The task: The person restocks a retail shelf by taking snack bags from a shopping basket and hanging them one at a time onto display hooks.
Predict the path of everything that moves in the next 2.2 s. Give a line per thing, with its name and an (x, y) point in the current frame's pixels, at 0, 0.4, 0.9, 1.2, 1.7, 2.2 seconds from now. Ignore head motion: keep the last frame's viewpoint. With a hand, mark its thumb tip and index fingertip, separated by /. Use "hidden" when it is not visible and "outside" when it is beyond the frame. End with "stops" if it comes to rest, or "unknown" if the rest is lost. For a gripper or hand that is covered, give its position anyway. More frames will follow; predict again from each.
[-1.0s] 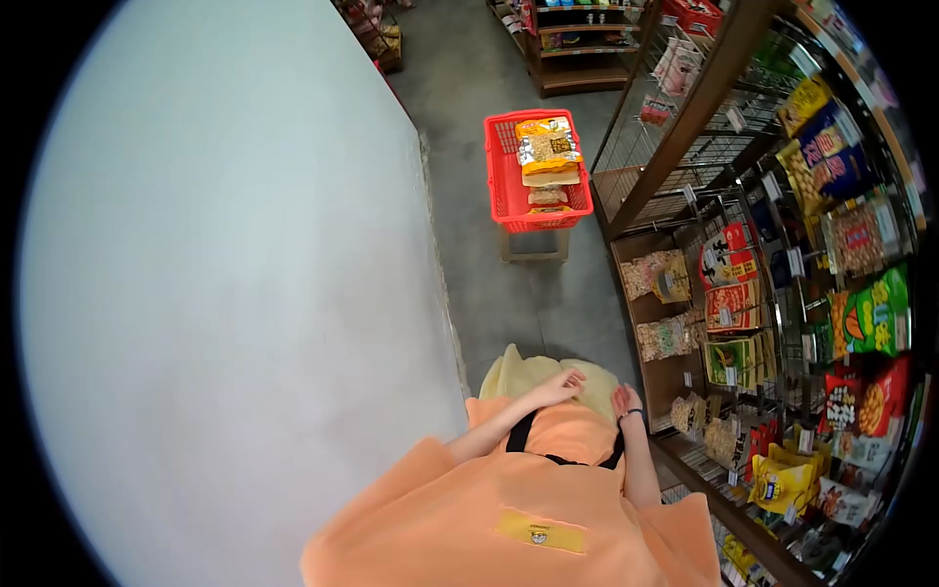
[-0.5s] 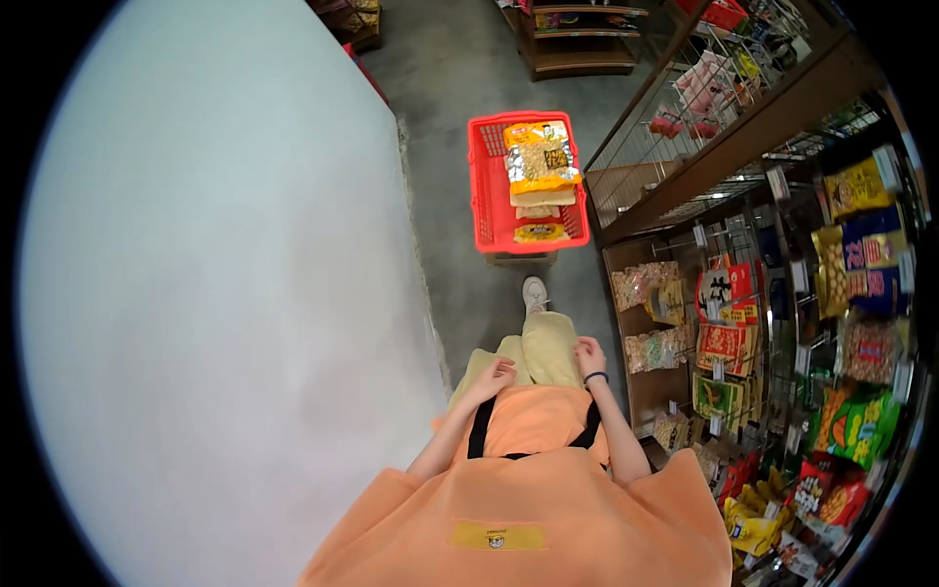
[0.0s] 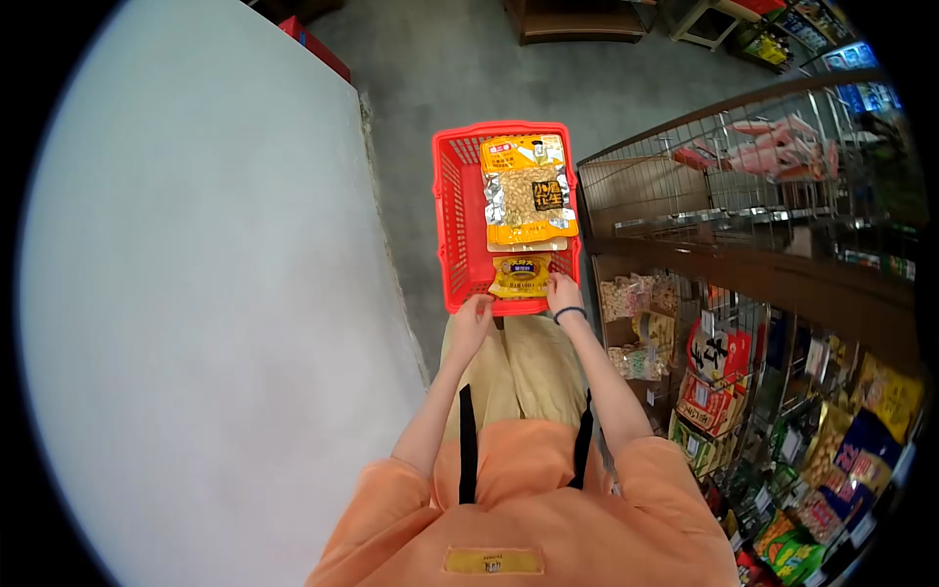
small yellow snack bag with blue label: (521, 276) (521, 276) (518, 290) (507, 284) (502, 324) (588, 493)
left hand: (489, 304)/(487, 298) (492, 268)/(484, 269) (503, 266)/(503, 269) (493, 260)/(497, 270) (487, 296)/(486, 282) (567, 449)/(591, 435)
right hand: (551, 281)/(552, 277) (540, 262)/(549, 257) (537, 257)/(545, 256) (528, 264)/(532, 271) (533, 314)/(545, 297) (593, 473)/(602, 470)

